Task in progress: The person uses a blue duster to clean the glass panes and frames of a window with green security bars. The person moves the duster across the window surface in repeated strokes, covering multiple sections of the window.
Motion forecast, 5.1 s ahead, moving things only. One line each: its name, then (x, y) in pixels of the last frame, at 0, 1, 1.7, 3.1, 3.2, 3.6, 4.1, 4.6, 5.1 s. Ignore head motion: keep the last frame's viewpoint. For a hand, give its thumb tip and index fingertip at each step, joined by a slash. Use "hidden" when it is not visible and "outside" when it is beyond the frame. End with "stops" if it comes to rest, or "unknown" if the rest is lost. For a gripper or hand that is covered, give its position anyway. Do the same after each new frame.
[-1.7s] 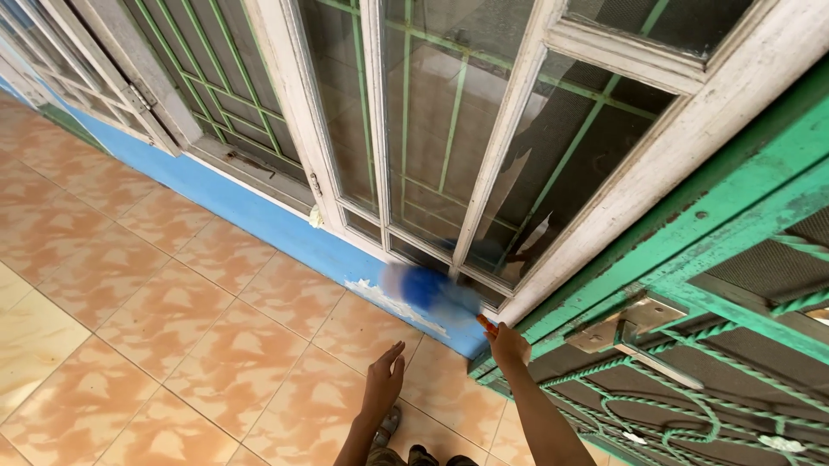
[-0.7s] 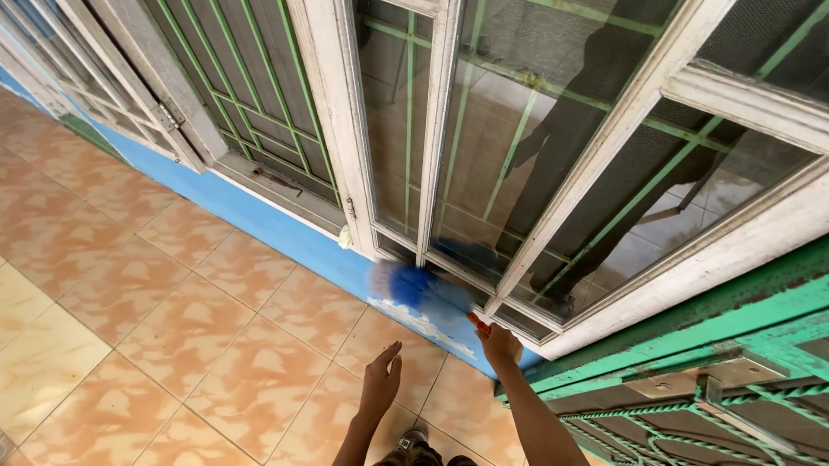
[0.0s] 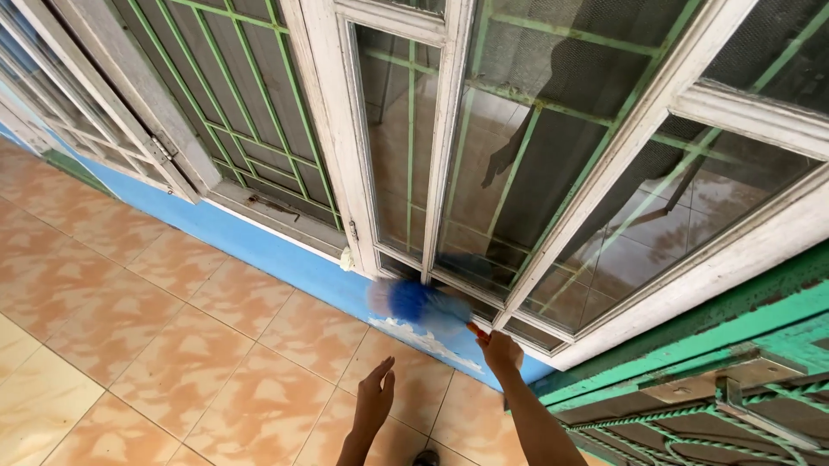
blue duster with orange handle: (414, 303) (420, 285) (375, 171) (386, 239) (381, 218) (427, 94) (400, 193) (485, 189) (431, 167)
left hand: (392, 372)/(394, 356) (404, 408)/(405, 391) (385, 367)/(386, 351) (331, 349)/(341, 336) (335, 351)/(344, 337) (333, 353)/(342, 340) (341, 362)/(349, 347) (351, 376)/(360, 362) (362, 375)/(369, 360)
right hand: (477, 337)/(488, 345) (493, 312)/(514, 317) (472, 236)/(492, 235) (472, 270)/(493, 275) (480, 250)/(498, 257) (501, 210)/(520, 217) (518, 235)/(545, 225) (528, 299)/(540, 300) (563, 220)/(587, 213)

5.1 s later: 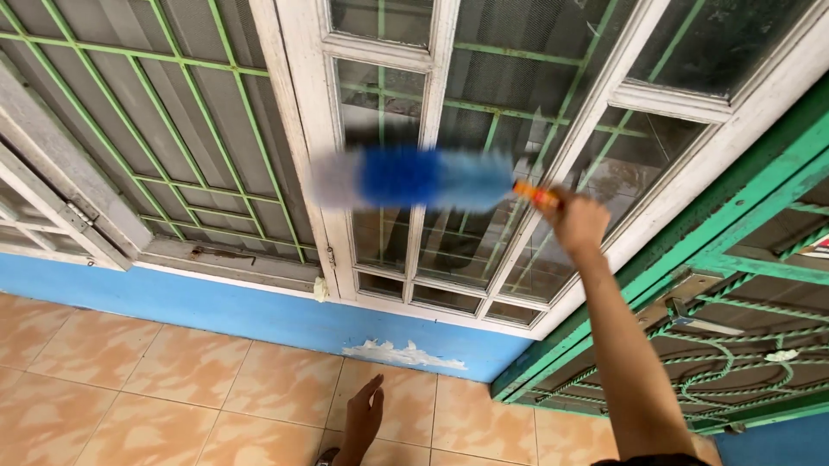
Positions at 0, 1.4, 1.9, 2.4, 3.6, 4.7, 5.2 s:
blue duster with orange handle: (409, 177) (375, 229) (523, 79) (453, 243) outside (632, 89) (567, 220)
left hand: (381, 387)/(382, 372) (311, 339)/(320, 328) (305, 334)/(315, 325) (302, 329)/(311, 326) (343, 336)/(356, 330) (337, 350)/(348, 344) (344, 360)/(353, 353)
right hand: (533, 199)/(547, 190) (467, 270)/(482, 262) (466, 211)/(465, 220) (385, 310)/(380, 322) (483, 128)/(474, 146) (504, 201)/(486, 217) (451, 292)/(446, 291)

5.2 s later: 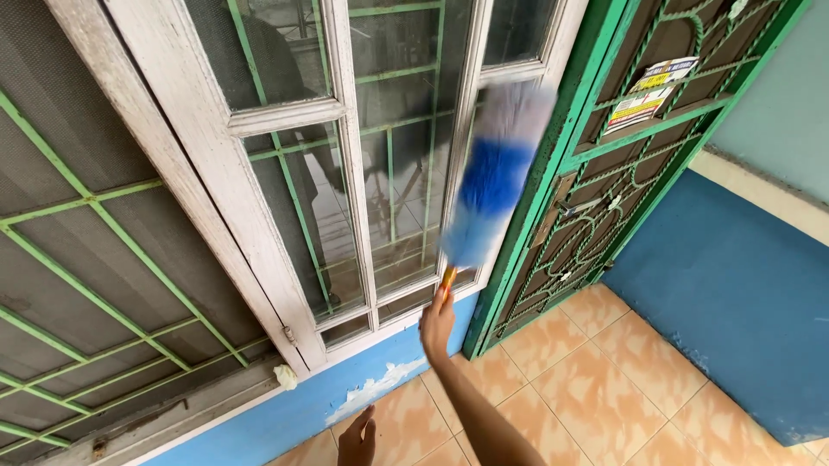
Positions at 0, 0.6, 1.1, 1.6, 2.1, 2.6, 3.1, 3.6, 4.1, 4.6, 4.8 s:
blue duster with orange handle: (491, 184) (461, 185) (523, 91) (542, 22) (484, 214) (506, 97) (458, 268) (508, 113) (482, 223) (525, 129) (503, 184)
left hand: (373, 414)/(372, 403) (375, 425)/(374, 414) (357, 397)/(362, 387) (359, 375)/(364, 366) (355, 365)/(361, 358) (330, 376)/(340, 366) (331, 383)/(340, 377) stops
right hand: (441, 287)/(432, 290) (429, 307)/(423, 314) (456, 207)/(447, 214) (473, 155)/(468, 161) (426, 296)/(418, 304) (443, 191)/(434, 196) (411, 309)/(397, 318) (437, 216)/(429, 223) (415, 280)/(401, 289) (441, 227)/(437, 234) (430, 266)/(431, 271)

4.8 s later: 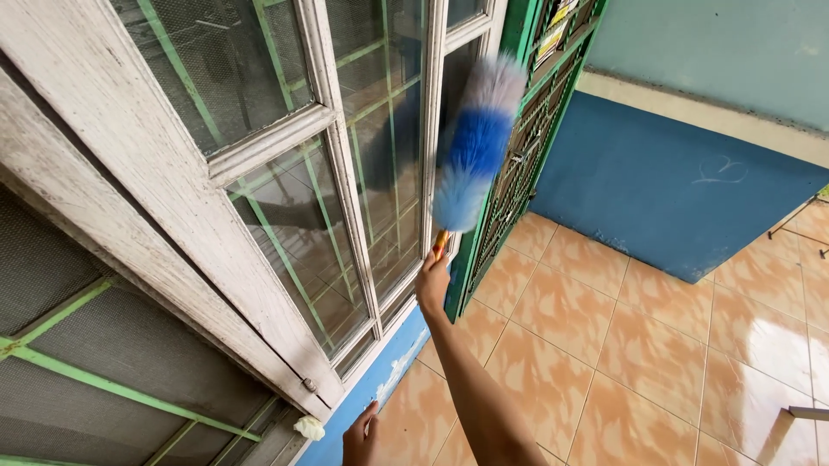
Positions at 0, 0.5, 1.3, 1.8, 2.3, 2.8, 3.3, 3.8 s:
blue duster with orange handle: (475, 148) (493, 106) (483, 146) (468, 217) (467, 228) (464, 250) (465, 263) (464, 270)
left hand: (374, 415)/(377, 401) (379, 418)/(382, 405) (377, 422)/(380, 409) (377, 425)/(377, 412) (381, 422)/(381, 412) (378, 425)/(380, 414) (378, 415)/(379, 404) (395, 400)/(397, 392)
right hand: (432, 253)/(430, 257) (450, 225)/(446, 236) (445, 253)/(443, 262) (440, 304)/(438, 315) (442, 312)/(436, 324) (442, 325)/(435, 339) (447, 330)/(438, 346) (451, 335)/(443, 345)

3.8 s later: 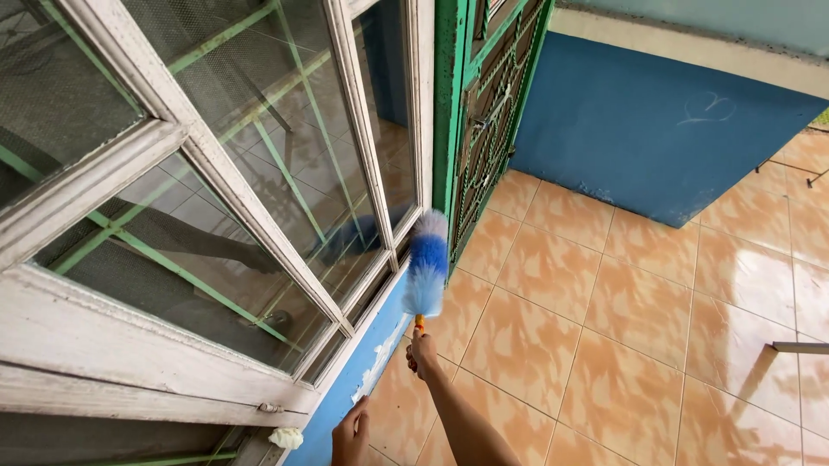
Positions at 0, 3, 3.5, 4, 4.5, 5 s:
blue duster with orange handle: (429, 259) (420, 261) (420, 274) (411, 280) (404, 296) (402, 309)
right hand: (419, 330)/(412, 342) (399, 343)/(390, 355) (399, 351)/(389, 365) (393, 366)/(383, 381) (386, 375)/(379, 397) (390, 383)/(377, 397)

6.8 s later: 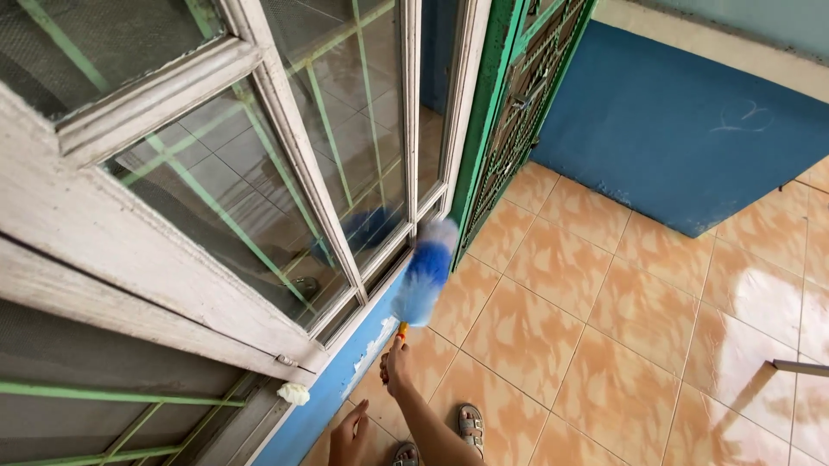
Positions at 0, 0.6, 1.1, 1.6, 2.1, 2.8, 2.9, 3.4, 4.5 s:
blue duster with orange handle: (429, 267) (445, 232) (448, 230) (456, 223) (453, 105) (439, 80) (452, 14) (440, 130) (415, 118)
left hand: (365, 409)/(368, 400) (387, 377)/(390, 368) (392, 363)/(393, 355) (396, 362)/(396, 352) (391, 369)/(394, 358) (358, 358)/(361, 341) (355, 359)/(358, 341) (345, 377)/(350, 361) (351, 378)/(356, 361)
right hand: (402, 336)/(390, 349) (419, 316)/(408, 332) (428, 300)/(420, 316) (437, 289)/(428, 304) (413, 245)/(405, 266) (391, 223)/(381, 250) (392, 200)/(381, 225) (396, 257)/(385, 276) (379, 280)/(373, 288)

